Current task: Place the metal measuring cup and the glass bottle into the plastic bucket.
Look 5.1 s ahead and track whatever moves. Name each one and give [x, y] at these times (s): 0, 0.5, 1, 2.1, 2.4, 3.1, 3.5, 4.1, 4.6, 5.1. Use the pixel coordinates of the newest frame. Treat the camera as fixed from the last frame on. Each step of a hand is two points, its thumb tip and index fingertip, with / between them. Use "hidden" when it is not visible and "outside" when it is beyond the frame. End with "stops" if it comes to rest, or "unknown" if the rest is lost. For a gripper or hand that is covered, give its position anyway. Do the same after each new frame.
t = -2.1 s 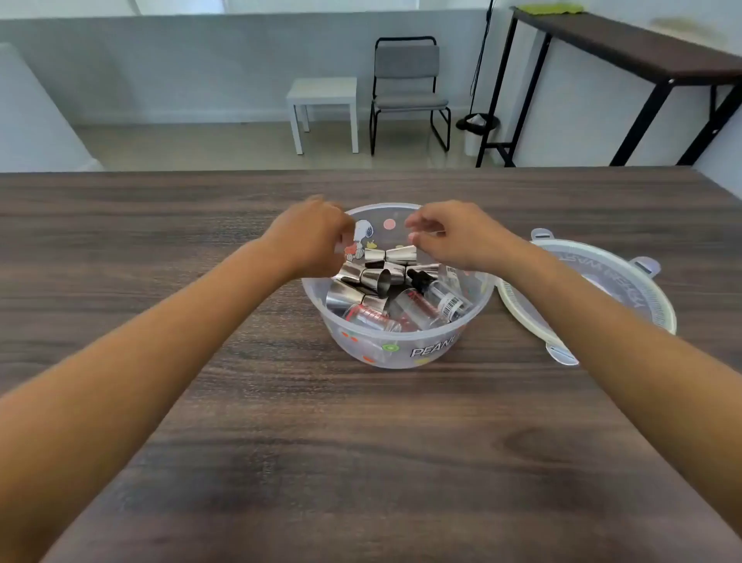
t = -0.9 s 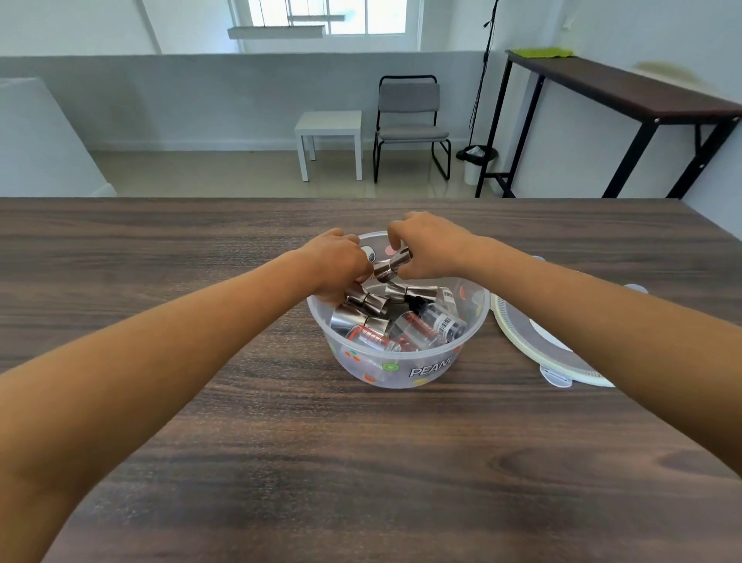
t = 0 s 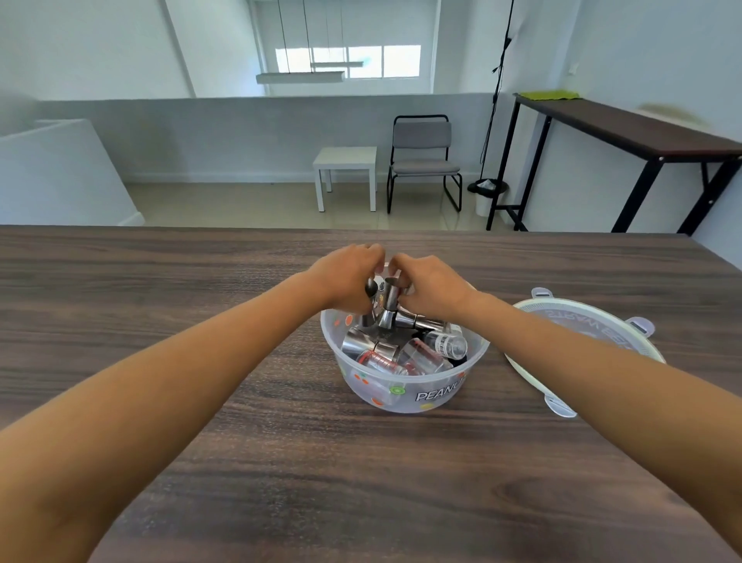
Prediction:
steel jigger measuring cup: [370, 347] [370, 347] [370, 347] [376, 339] [349, 332] [353, 332] [354, 331] [353, 339] stops
steel jigger measuring cup: [420, 322] [420, 322] [420, 322] [412, 315] [411, 312] [403, 303] [411, 301] stops
glass dropper bottle with black cap: [444, 342] [444, 342] [444, 342] [444, 342] [444, 342] [444, 342] [444, 342] [444, 342] [437, 338] [385, 308]
glass dropper bottle with black cap: [454, 336] [454, 336] [454, 336] [454, 336] [454, 336] [454, 336] [454, 336] [454, 336] [459, 346] [445, 348]
left hand: [369, 302]/[379, 272] [365, 307]/[362, 291] [348, 314]/[349, 307] [374, 334]/[366, 311] [361, 326]/[356, 292] [344, 308]/[347, 309] [346, 311]/[352, 303] [412, 319]/[408, 333] [420, 317]/[413, 335] [387, 280]/[370, 294]
right hand: [401, 294]/[392, 280] [394, 290]/[392, 287] [416, 291]/[415, 284] [416, 308]/[429, 296] [418, 292]/[415, 274] [427, 284]/[423, 286] [425, 285]/[419, 272] [449, 317]/[465, 331] [446, 328]/[463, 336] [437, 349]/[457, 345]

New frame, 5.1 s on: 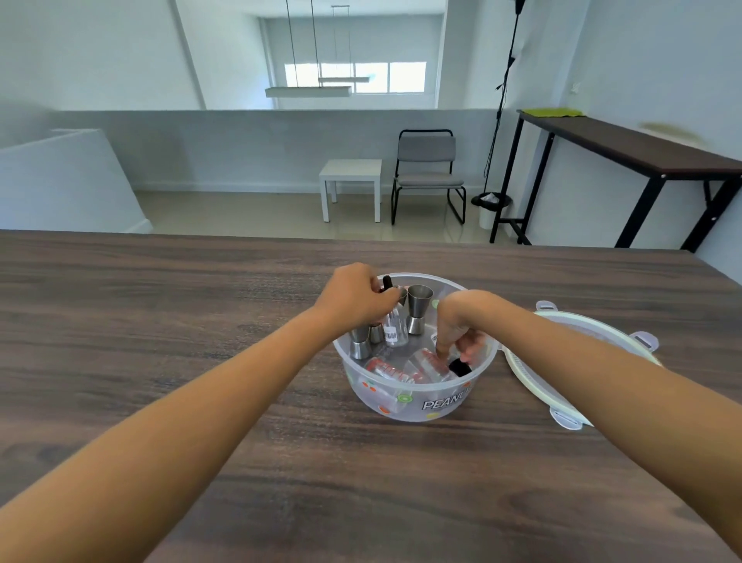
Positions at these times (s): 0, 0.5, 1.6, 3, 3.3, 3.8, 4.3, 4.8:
glass dropper bottle with black cap: [393, 318] [397, 317] [439, 314] [440, 303] stops
glass dropper bottle with black cap: [451, 358] [464, 313] [476, 335] hidden [457, 316] stops
shot glass with red markings: [388, 373] [388, 373] [388, 373] [394, 367] [398, 343] [395, 343] [392, 333] [392, 333]
shot glass with red markings: [430, 366] [430, 366] [430, 366] [435, 367] [450, 354] [449, 345] [427, 336] [421, 333]
left hand: [394, 291]/[378, 304] [408, 293]/[397, 277] [435, 300]/[432, 279] [389, 354]/[381, 360] [395, 323]/[391, 324] [391, 322]/[386, 328] [378, 277]/[365, 301] [360, 260]/[357, 295]
right hand: [442, 359]/[462, 356] [449, 318]/[463, 306] [485, 302]/[482, 302] [445, 359]/[433, 359] [468, 351]/[458, 353] [466, 344]/[457, 342] [445, 324]/[437, 332] [435, 319]/[429, 325]

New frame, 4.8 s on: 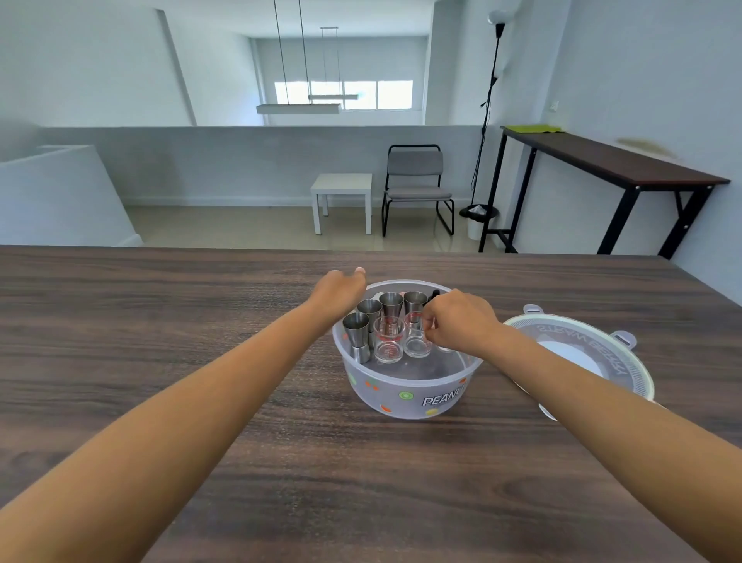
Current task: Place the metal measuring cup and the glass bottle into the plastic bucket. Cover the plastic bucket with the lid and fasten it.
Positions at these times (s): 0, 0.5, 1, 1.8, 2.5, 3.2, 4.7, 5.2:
round plastic clip lid: [574, 364] [574, 364] [580, 364] [653, 341] [681, 285] [548, 263] [413, 325] [415, 327]
left hand: [359, 268]/[357, 300] [467, 263]/[451, 291] [548, 327]/[546, 331] [560, 291]/[570, 293] [572, 252]/[573, 261] [461, 238]/[458, 236] [334, 304]/[337, 308] [404, 296]/[400, 271]
right hand: [430, 322]/[425, 328] [518, 303]/[517, 300] [655, 399]/[669, 407] [741, 368]/outside outside [618, 283]/[623, 280] [486, 323]/[480, 326] [483, 330]/[482, 320]

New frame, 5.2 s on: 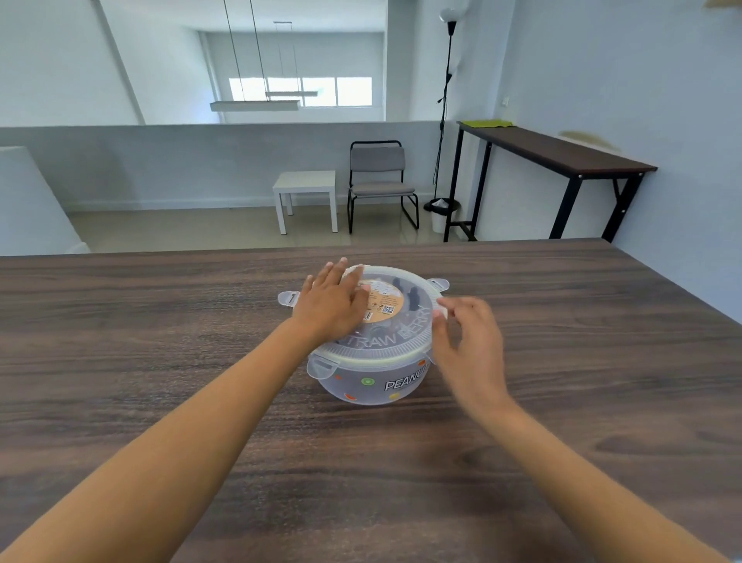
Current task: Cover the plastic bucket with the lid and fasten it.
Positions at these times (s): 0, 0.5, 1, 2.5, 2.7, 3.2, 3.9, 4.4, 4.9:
left hand: [364, 286]/[359, 262] [369, 294]/[367, 273] [370, 297]/[369, 276] [368, 294]/[362, 274] [346, 293]/[331, 275] [339, 293]/[322, 275] [334, 291]/[320, 276] [308, 293]/[288, 319] [323, 317]/[306, 301]
right hand: [437, 313]/[437, 303] [393, 370]/[445, 341] [395, 364]/[442, 344] [415, 292]/[415, 273] [389, 283]/[379, 263] [356, 268]/[353, 277] [359, 304]/[354, 279] [370, 326]/[360, 295] [371, 326]/[358, 298]

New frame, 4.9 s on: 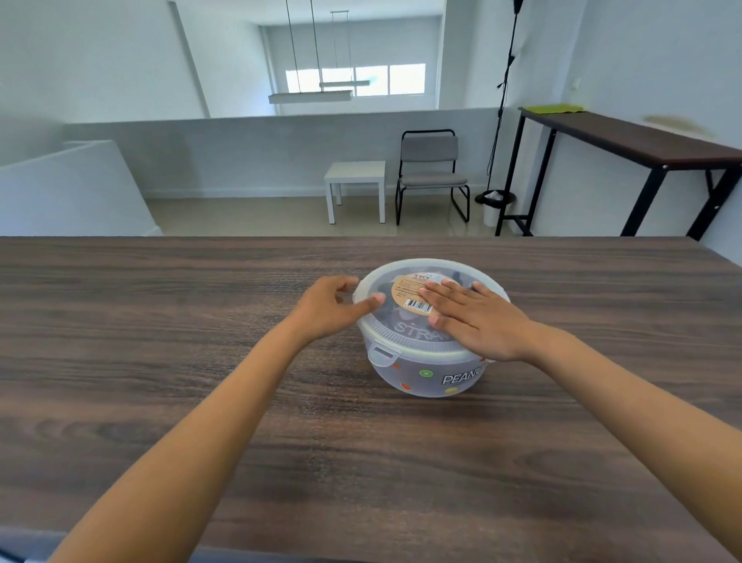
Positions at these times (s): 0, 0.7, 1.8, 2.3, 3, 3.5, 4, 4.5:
clear plastic bucket: [429, 356] [429, 356] [429, 356] [429, 356] [429, 356] [429, 356] [429, 356] [430, 339]
left hand: [385, 306]/[367, 289] [391, 367]/[397, 316] [385, 355]/[392, 314] [384, 356]/[390, 315] [385, 354]/[390, 318] [393, 352]/[395, 314] [397, 351]/[392, 317] [385, 272]/[395, 262]
right hand: [432, 317]/[419, 289] [433, 319]/[419, 289] [434, 319]/[417, 292] [434, 321]/[417, 294] [432, 321]/[415, 293] [434, 316]/[415, 292] [434, 315]/[414, 292] [440, 303]/[421, 285]

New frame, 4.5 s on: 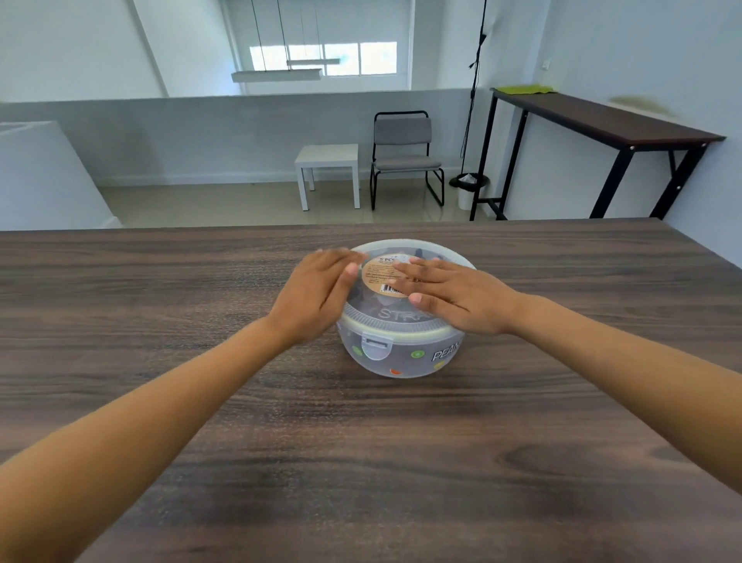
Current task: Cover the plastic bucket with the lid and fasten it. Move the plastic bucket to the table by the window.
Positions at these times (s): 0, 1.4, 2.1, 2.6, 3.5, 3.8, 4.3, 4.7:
clear plastic bucket: [403, 335] [401, 335] [399, 332] [401, 332] [182, 348] outside hidden hidden
round plastic clip lid: [406, 287] [406, 286] [400, 283] [402, 284] [143, 287] outside hidden hidden
left hand: [353, 264]/[365, 253] [368, 275]/[372, 254] [339, 259]/[345, 285] [345, 276]/[350, 298] [28, 348]/[90, 402] unknown
right hand: [414, 296]/[393, 276] [382, 337]/[392, 308] [456, 260]/[482, 280] [444, 288]/[442, 302] [199, 285]/[227, 289] outside unknown

